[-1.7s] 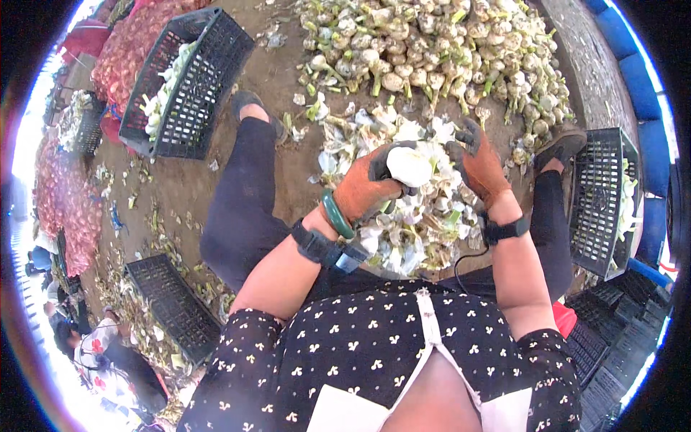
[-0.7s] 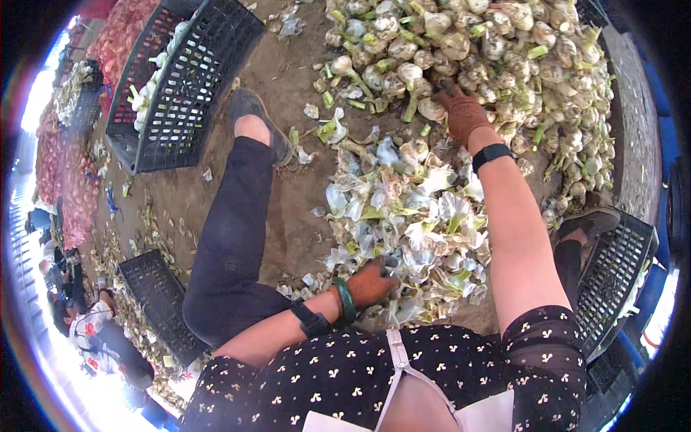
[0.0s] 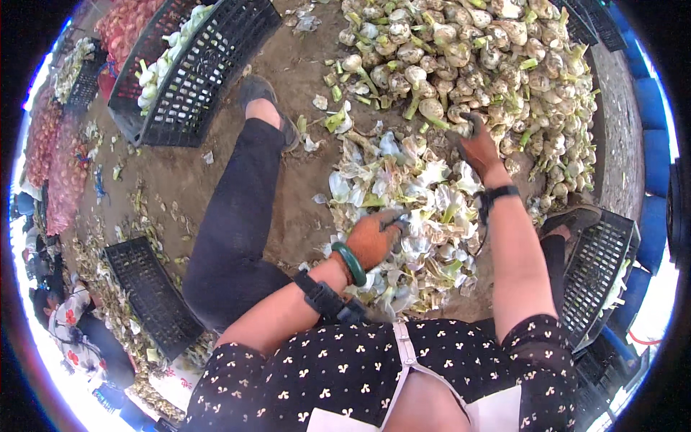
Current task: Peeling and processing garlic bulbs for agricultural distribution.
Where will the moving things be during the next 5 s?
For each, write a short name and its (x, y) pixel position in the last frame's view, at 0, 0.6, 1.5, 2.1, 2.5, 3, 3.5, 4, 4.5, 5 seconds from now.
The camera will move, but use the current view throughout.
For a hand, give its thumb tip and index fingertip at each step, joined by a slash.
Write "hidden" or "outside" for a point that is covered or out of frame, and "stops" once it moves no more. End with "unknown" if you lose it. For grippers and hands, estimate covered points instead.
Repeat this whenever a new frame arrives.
small metal knife: (401, 220) (425, 232) (417, 220) (426, 225) (432, 228) (383, 213) (308, 190) (356, 200) (402, 192) (420, 229)
garlic bulb with stem: (462, 126) (450, 238) (457, 245) (454, 246) (453, 241) (443, 246) (269, 80) hidden hidden hidden
garlic bulb with stem: hidden hidden hidden hidden hidden hidden hidden (431, 141) (469, 186) (442, 238)
left hand: (400, 226)/(404, 214) (422, 239)/(429, 231) (433, 237)/(434, 223) (416, 202)/(413, 199) (432, 236)/(440, 208) (428, 242)/(416, 200) (298, 141)/(329, 133) (358, 193)/(368, 175) (403, 206)/(411, 190) (425, 233)/(427, 215)
right hand: (455, 136)/(462, 119) (431, 257)/(448, 214) (481, 219)/(434, 223) (473, 232)/(458, 216) (476, 234)/(450, 220) (451, 247)/(430, 237) (441, 225)/(441, 203) (432, 145)/(437, 139) (467, 205)/(472, 175) (437, 250)/(444, 217)

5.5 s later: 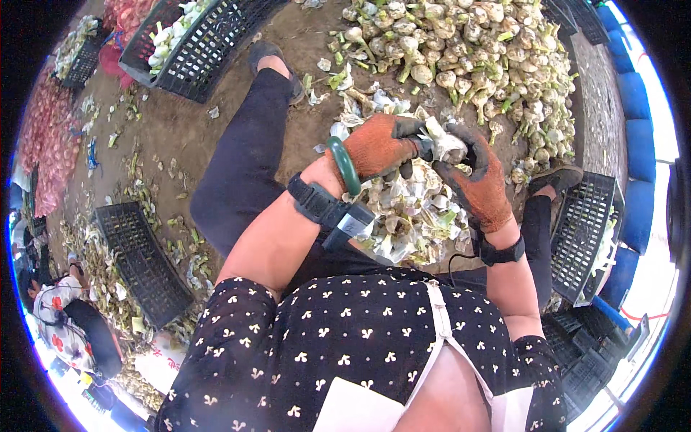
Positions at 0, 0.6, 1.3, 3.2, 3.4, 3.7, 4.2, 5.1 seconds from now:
small metal knife: (422, 141) (415, 139) (428, 140) hidden hidden (411, 162) (371, 156) (386, 161)
garlic bulb with stem: (448, 147) (444, 151) (463, 147) (428, 155) (421, 148) (409, 138) (388, 102) hidden
left hand: (418, 152)/(421, 146) (417, 147)/(421, 140) (428, 152)/(435, 133) (420, 153)/(409, 122) (417, 165)/(419, 141) (412, 162)/(412, 157) (380, 123)/(386, 122) (393, 162)/(396, 157)
right hand: (442, 167)/(450, 131) (442, 166)/(443, 135) (478, 134)/(452, 139) (440, 154)/(430, 161) (474, 131)/(456, 132) (430, 170)/(440, 129) (438, 162)/(439, 151) (486, 130)/(490, 125)

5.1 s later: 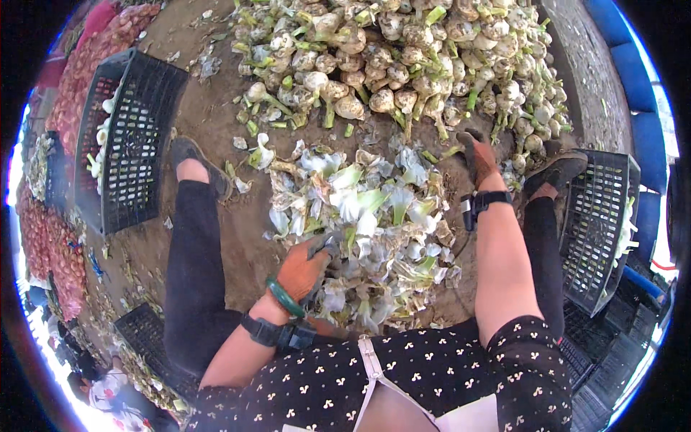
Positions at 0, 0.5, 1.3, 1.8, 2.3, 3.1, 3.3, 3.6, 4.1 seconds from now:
small metal knife: (324, 251) (350, 251) (329, 260) (322, 251) (315, 239) (305, 223) (323, 231) (325, 242) (328, 257)
garlic bulb with stem: (461, 148) (378, 239) (366, 256) (364, 259) (355, 246) (373, 249) (362, 246) (352, 280) (342, 240)
left hand: (330, 252)/(337, 238) (353, 259)/(364, 250) (332, 266)/(343, 261) (338, 265)/(334, 242) (342, 271)/(339, 253) (311, 229)/(298, 210) (330, 244)/(320, 215) (334, 268)/(337, 244) (340, 266)/(334, 258)
right hand: (455, 141)/(460, 131) (378, 241)/(373, 208) (354, 258)/(357, 231) (371, 225)/(349, 229) (345, 237)/(349, 217) (391, 210)/(355, 226) (384, 222)/(355, 224) (353, 291)/(357, 246) (377, 229)/(371, 211)

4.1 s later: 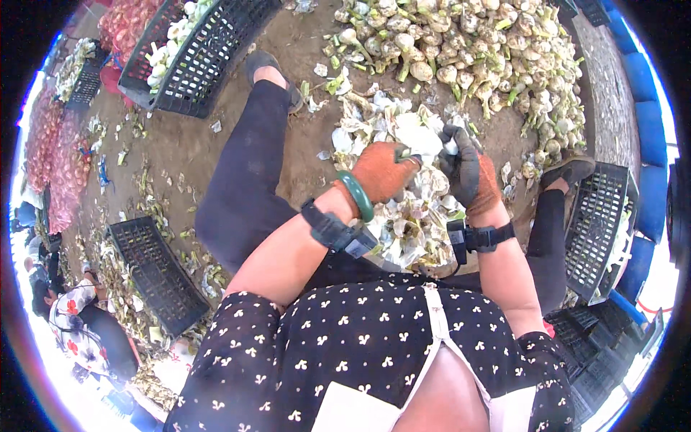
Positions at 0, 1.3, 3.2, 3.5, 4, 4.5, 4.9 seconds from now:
small metal knife: (406, 159) (402, 139) (426, 146) (430, 155) (392, 196) (433, 180) (424, 182)
garlic bulb with stem: hidden (440, 137) (442, 159) (440, 195) (427, 139) (531, 158) hidden
left hand: (419, 164)/(407, 164) (410, 147)/(419, 147) (424, 153)/(425, 131) (420, 162)/(427, 144) (422, 162)/(426, 166) (444, 177)/(437, 187) (398, 241)/(406, 229)
right hand: (449, 148)/(442, 137) (438, 155)/(445, 116) (454, 149)/(438, 146) (448, 194)/(430, 183) (449, 165)/(460, 157) (549, 157)/(539, 150) (520, 170)/(526, 174)

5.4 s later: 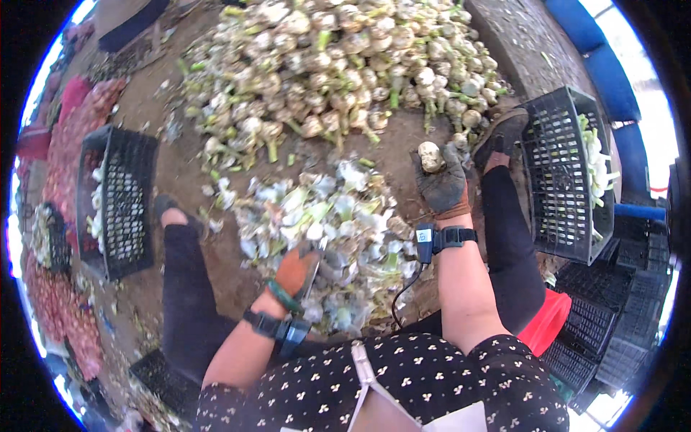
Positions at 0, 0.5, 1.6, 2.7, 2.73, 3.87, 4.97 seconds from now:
small metal knife: (313, 268) (320, 242) (295, 255) (317, 256) (318, 257) (177, 268) (276, 242)
garlic bulb with stem: (430, 157) (351, 229) (327, 252) (331, 236) (330, 237) (111, 230) hidden
left hand: (320, 253)/(327, 250) (316, 255)/(323, 235) (299, 258)/(306, 255) (327, 266)/(310, 240) (325, 267)/(310, 242) (174, 252)/(180, 237) (275, 245)/(285, 244)
right hand: (445, 150)/(437, 142) (350, 251)/(351, 211) (328, 273)/(324, 225) (326, 234)/(318, 228) (323, 237)/(317, 228) (360, 223)/(354, 198) (353, 136)/(378, 119)

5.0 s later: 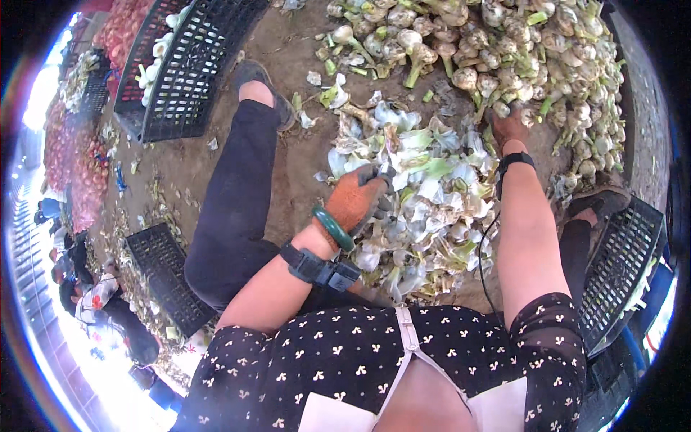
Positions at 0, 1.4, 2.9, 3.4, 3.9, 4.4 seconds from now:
small metal knife: (385, 178) (409, 194) hidden (428, 184) (429, 206) (407, 217)
garlic bulb with stem: (502, 111) (443, 202) (455, 235) (466, 226) (442, 259) (431, 224)
left hand: (385, 182)/(392, 184) (416, 211)/(424, 201) (430, 211)/(419, 187) (432, 206)/(429, 173) (438, 221)/(432, 188) (414, 252)/(442, 234)
right hand: (489, 111)/(515, 110) (441, 215)/(477, 186) (476, 222)/(440, 202) (493, 211)/(460, 203) (450, 233)/(448, 222) (489, 202)/(494, 187)

